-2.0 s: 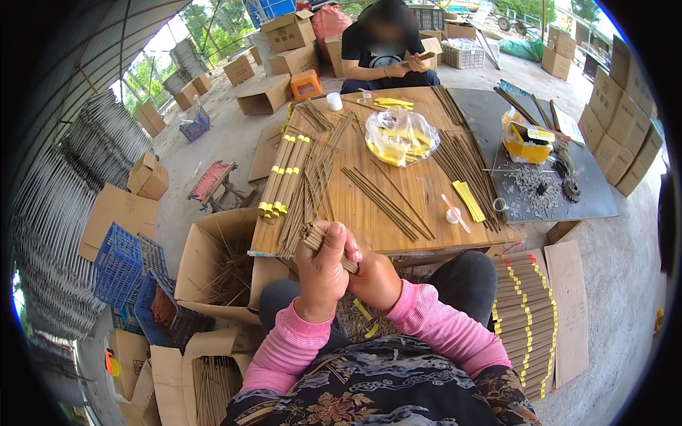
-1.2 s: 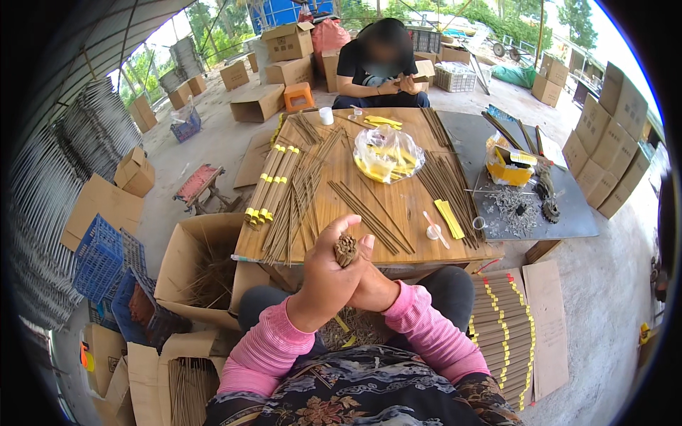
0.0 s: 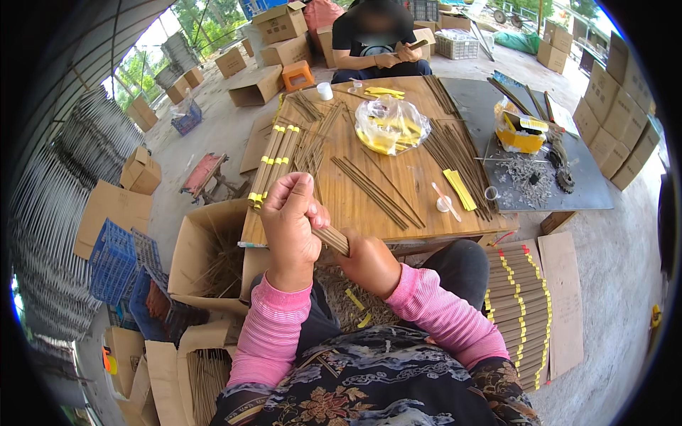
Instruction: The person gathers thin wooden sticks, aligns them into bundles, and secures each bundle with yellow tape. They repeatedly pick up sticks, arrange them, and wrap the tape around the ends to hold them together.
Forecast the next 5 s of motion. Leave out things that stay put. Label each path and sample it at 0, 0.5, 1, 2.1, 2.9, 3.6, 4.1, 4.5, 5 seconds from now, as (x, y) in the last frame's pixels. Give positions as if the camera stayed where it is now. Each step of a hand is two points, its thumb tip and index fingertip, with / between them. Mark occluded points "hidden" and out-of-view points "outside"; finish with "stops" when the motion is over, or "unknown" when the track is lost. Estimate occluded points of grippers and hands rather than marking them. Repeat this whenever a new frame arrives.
bundle of thin brown sticks: (339, 243) (339, 244) (334, 253) (333, 241) (327, 238) (345, 288) (322, 324) (323, 317) (321, 313)
left hand: (306, 176)/(309, 178) (291, 184)/(316, 168) (312, 204)/(311, 193) (341, 231)/(315, 186) (353, 227)/(347, 228) (379, 283)/(376, 268) (360, 271)/(371, 283) (345, 262)/(358, 281) (345, 264)/(354, 281)
right hand: (333, 253)/(341, 242) (328, 257)/(331, 240) (330, 262)/(333, 243) (328, 255)/(329, 244) (323, 267)/(315, 233) (362, 257)/(371, 253) (357, 254)/(362, 259) (358, 267)/(348, 259) (354, 263)/(342, 257)

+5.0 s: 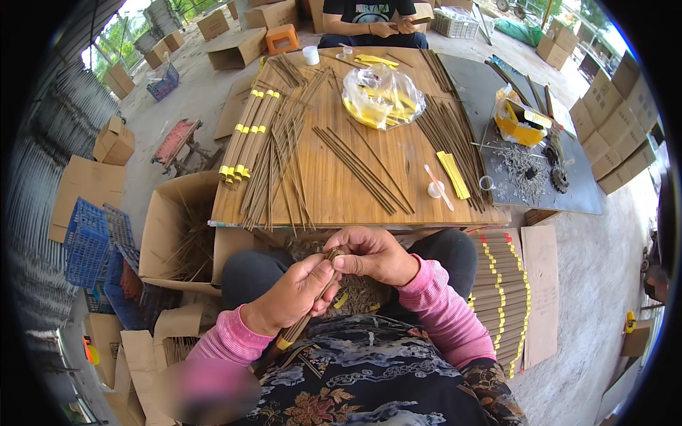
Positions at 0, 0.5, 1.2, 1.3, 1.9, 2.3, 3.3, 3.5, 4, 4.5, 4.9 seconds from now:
bundle of thin brown sticks: (302, 317) (260, 285) (275, 280) (277, 280) (282, 282) (283, 284) (284, 293) (279, 296) (276, 312) (277, 318) (277, 319)
yellow paper strip: hidden hidden (447, 171) (447, 172) (454, 172) (462, 167) (326, 247) (328, 253) (342, 273) (331, 258) (317, 280)
left hand: (329, 262)/(338, 280) (274, 232)/(283, 248) unknown
right hand: (339, 261)/(326, 252) (377, 177)/(378, 177) (451, 181)/(459, 180) (451, 181)/(457, 182) (455, 178)/(463, 181) (461, 170)/(470, 178) (329, 263)/(326, 239) (326, 267)/(318, 238) (339, 261)/(336, 266) (339, 270)/(343, 261) (322, 289)/(320, 272)

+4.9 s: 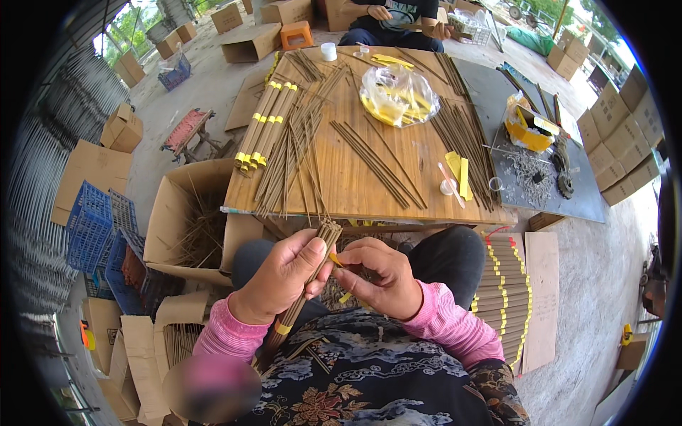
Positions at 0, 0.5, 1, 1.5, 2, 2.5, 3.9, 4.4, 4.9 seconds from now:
bundle of thin brown sticks: (297, 300) (298, 299) (308, 304) (312, 303) (319, 303) (321, 302) (335, 308) stops
yellow paper strip: (339, 263) (352, 263) (345, 252) (347, 246) (353, 250) (352, 243) (365, 246) (374, 260) (377, 270)
left hand: (320, 239)/(333, 254) (325, 242)/(340, 249) (339, 255)/(354, 250) (340, 249)/(357, 258) (339, 243)/(359, 264) (348, 255)/(355, 236) (369, 265)/(371, 240) (362, 261)/(371, 279) (364, 263)/(374, 279)
right hand: (343, 272)/(341, 256) (358, 264)/(358, 271) (350, 254)/(359, 263) (353, 254)/(361, 261) (358, 257)/(371, 261) (357, 260)/(366, 261) (379, 280)/(380, 221) (373, 278)/(387, 269) (375, 279)/(389, 280)

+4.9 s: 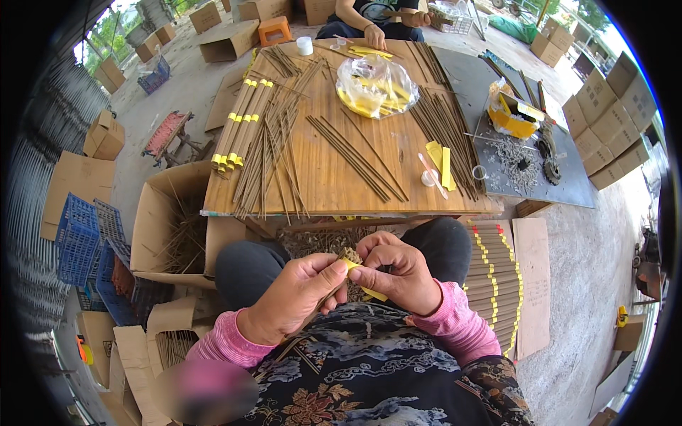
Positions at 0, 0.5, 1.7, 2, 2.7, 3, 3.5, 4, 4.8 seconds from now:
bundle of thin brown sticks: (315, 307) (318, 306) (323, 309) (325, 316) (325, 325) (329, 324) (329, 318) (316, 309) (344, 279)
yellow paper strip: (355, 269) (354, 271) (334, 246) (350, 265) (372, 296) (378, 304) (376, 300) (352, 270) (356, 272)
left hand: (341, 264)/(352, 279) (341, 262)/(354, 279) (351, 273)/(359, 245) (360, 284)/(343, 238) (367, 296)/(361, 260) (361, 292)/(367, 264) (356, 270)/(372, 260) (345, 262)/(357, 239) (345, 275)/(356, 250)
right hand: (354, 279)/(369, 279) (357, 282)/(370, 280) (362, 282)/(351, 274) (369, 299)/(362, 287) (378, 305)/(365, 289) (380, 301)/(364, 288) (387, 298)/(368, 291) (370, 301)/(370, 291) (368, 286)/(379, 274)

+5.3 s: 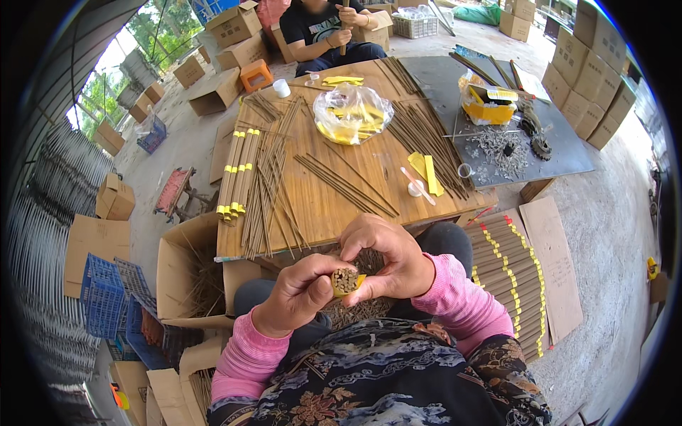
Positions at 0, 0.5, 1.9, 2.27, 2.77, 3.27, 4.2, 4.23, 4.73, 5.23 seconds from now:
bundle of thin brown sticks: (336, 293) (340, 287) (319, 262) (316, 272) (314, 274) (311, 278) (308, 277) (308, 277) (310, 267) (324, 259)
yellow paper strip: (347, 289) (351, 288) (303, 221) (294, 228) (291, 233) (292, 243) (282, 240) (281, 241) (291, 231) (327, 229)
flat wooden glue spatula: (418, 185) (418, 185) (344, 225) (331, 246) (320, 249) (323, 258) (321, 258) (321, 259) (409, 181) (417, 183)
left hand: (325, 287)/(349, 269) (336, 296)/(362, 275) (289, 224)/(308, 212) (275, 229)/(302, 219) (275, 236)/(299, 220) (279, 247)/(305, 232) (266, 239)/(294, 224) (266, 239)/(294, 225) (277, 232)/(301, 223) (320, 231)/(328, 218)
right hand: (347, 304)/(350, 256) (349, 307)/(343, 262) (371, 248)/(360, 243) (352, 266)/(343, 243) (347, 263)/(338, 243) (352, 264)/(340, 261) (354, 264)/(341, 264) (354, 263)/(341, 264) (427, 198)/(428, 190) (423, 197)/(428, 187)

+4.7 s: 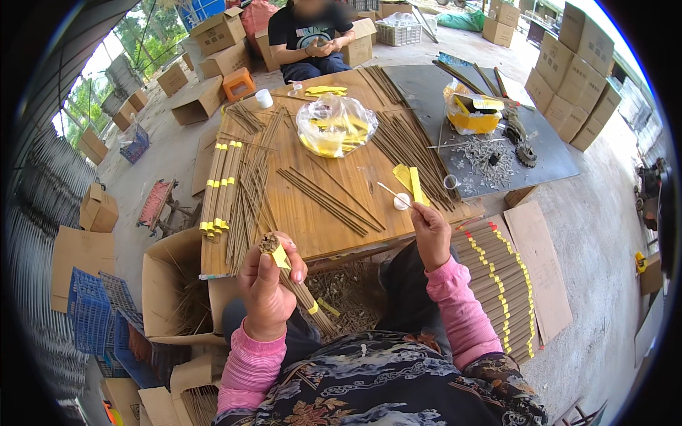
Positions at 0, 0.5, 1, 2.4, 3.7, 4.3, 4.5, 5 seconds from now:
bundle of thin brown sticks: (300, 293) (314, 284) (318, 302) (316, 318) (359, 213) (290, 278) (297, 276) (293, 284)
yellow paper strip: (279, 257) (315, 253) (323, 278) (316, 287) hidden hidden (367, 336) hidden
left hand: (265, 258)/(289, 247) (309, 255)/(316, 240) (314, 285)/(327, 264) (295, 283)/(335, 273) (274, 256)/(271, 233) (226, 211)/(233, 200) (216, 222)/(225, 193) (238, 223)/(244, 204)
right hand: (414, 212)/(415, 204) (410, 210)/(415, 201) (321, 297)/(303, 257) (334, 290)/(305, 265) (325, 241)/(328, 246) (285, 296)/(300, 297) (285, 299)/(301, 303) (286, 297)/(299, 296)

